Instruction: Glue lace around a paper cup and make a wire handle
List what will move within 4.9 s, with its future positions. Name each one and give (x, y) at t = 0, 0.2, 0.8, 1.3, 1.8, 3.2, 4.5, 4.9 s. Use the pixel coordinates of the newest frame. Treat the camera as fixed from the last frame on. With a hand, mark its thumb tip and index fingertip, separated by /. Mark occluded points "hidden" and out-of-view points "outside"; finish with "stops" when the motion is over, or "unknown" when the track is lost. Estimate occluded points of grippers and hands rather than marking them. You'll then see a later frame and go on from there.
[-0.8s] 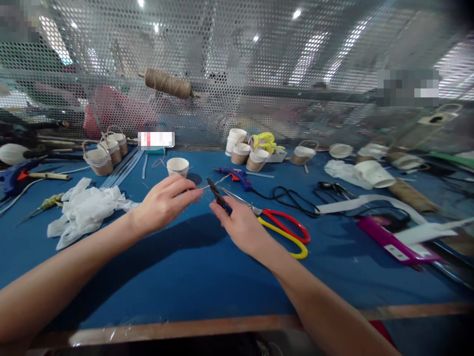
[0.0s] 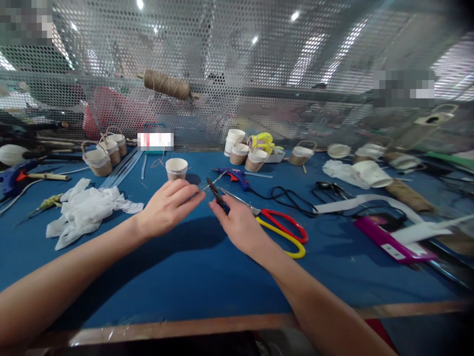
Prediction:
left hand: (194, 202)/(204, 197) (200, 201)/(202, 199) (189, 199)/(199, 197) (197, 202)/(202, 200) (195, 198)/(198, 200) (190, 194)/(197, 191) (197, 207)/(200, 207) (197, 196)/(193, 199)

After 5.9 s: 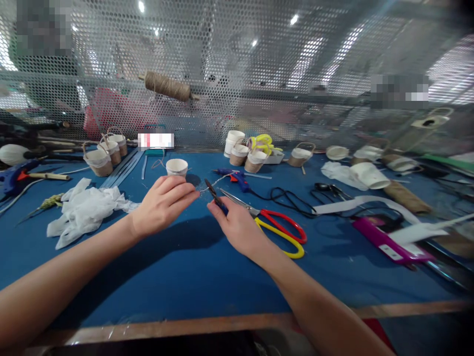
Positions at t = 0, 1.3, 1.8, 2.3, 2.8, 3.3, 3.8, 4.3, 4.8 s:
left hand: (188, 200)/(199, 197) (202, 204)/(198, 200) (193, 202)/(201, 199) (196, 202)/(195, 197) (196, 206)/(203, 208) (196, 195)/(189, 196) stops

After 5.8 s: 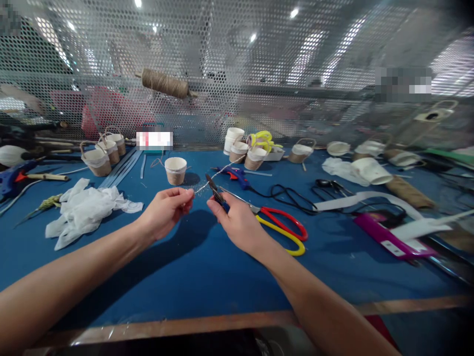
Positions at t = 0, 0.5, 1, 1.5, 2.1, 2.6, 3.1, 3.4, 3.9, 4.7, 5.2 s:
left hand: (196, 190)/(188, 201) (188, 200)/(197, 196) (192, 193)/(192, 194) (189, 199)/(194, 189) (191, 189)/(187, 197) (191, 198)/(191, 192) (190, 193)/(187, 197) (194, 197)/(186, 198) (186, 193)/(183, 200) (193, 198)/(188, 202) (195, 196)/(187, 206)

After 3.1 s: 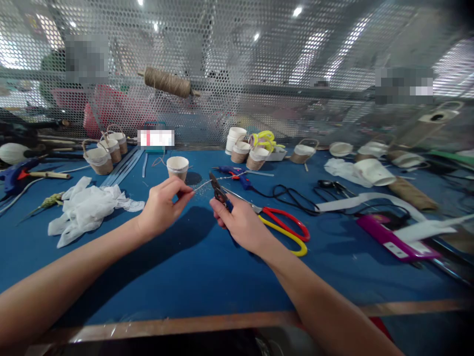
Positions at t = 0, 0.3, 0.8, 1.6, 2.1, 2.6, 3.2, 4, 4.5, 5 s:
blue-handled pliers: (223, 198) (223, 200) (220, 201) (220, 202) (221, 201) (217, 204) (223, 242) stops
thin twisted wire: (215, 180) (214, 180) (213, 181) (215, 179) (216, 180) (215, 183) (219, 186) (215, 208) stops
left hand: (192, 192)/(190, 196) (197, 196)/(189, 197) (189, 192)/(186, 199) (196, 198)/(191, 202) (198, 196)/(190, 205) (197, 198)/(195, 202) (199, 205)/(196, 209) (213, 218)/(200, 228) (208, 218)/(203, 232) (206, 217)/(204, 230)
right hand: (210, 198)/(215, 209) (210, 200)/(213, 206) (206, 203)/(210, 205) (207, 203)/(210, 207) (208, 203)/(211, 205) (204, 210)/(205, 205) (200, 216)/(203, 195) (210, 202)/(212, 213) (216, 194)/(217, 205) (223, 186)/(220, 203)

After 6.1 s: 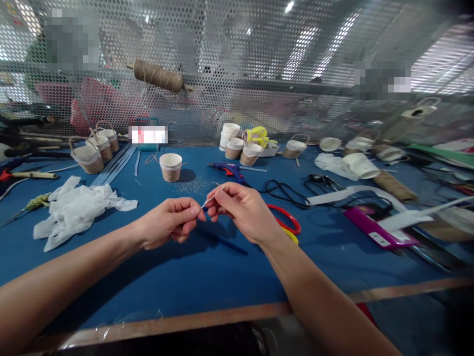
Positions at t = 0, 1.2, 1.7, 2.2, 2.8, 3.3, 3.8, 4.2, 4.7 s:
thin twisted wire: (207, 201) (206, 207) (208, 204) (209, 206) (210, 200) (212, 204) (211, 207) (212, 200) (205, 222)
left hand: (206, 207)/(202, 221) (206, 209)/(202, 223) (207, 216)/(201, 227) (204, 213)/(202, 227) (205, 217)/(201, 231) (207, 222)/(202, 235) (207, 224)/(200, 233) (207, 224)/(199, 228) (195, 219)/(208, 227)
right hand: (212, 191)/(210, 200) (207, 197)/(206, 196) (211, 190)/(211, 202) (205, 200)/(209, 202) (205, 200)/(208, 199) (211, 190)/(212, 197) (214, 186)/(213, 190) (203, 200)/(206, 203) (200, 201)/(198, 206)

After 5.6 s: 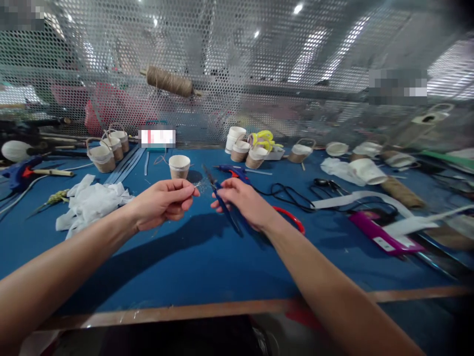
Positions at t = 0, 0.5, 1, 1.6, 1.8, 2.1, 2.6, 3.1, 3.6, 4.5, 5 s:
left hand: (197, 190)/(196, 197) (199, 179)/(193, 186) (202, 184)/(197, 191) (196, 190)/(194, 196) (198, 190)/(192, 198) (199, 191)/(193, 198) (194, 188)/(192, 198) stops
right hand: (215, 195)/(218, 193) (214, 216)/(208, 189) (213, 214)/(208, 191) (212, 215)/(203, 196) (214, 216)/(205, 196) (216, 215)/(207, 194) (209, 216)/(203, 200) (210, 215)/(205, 198) (212, 216)/(207, 195) (212, 215)/(207, 198) (213, 215)/(207, 200)

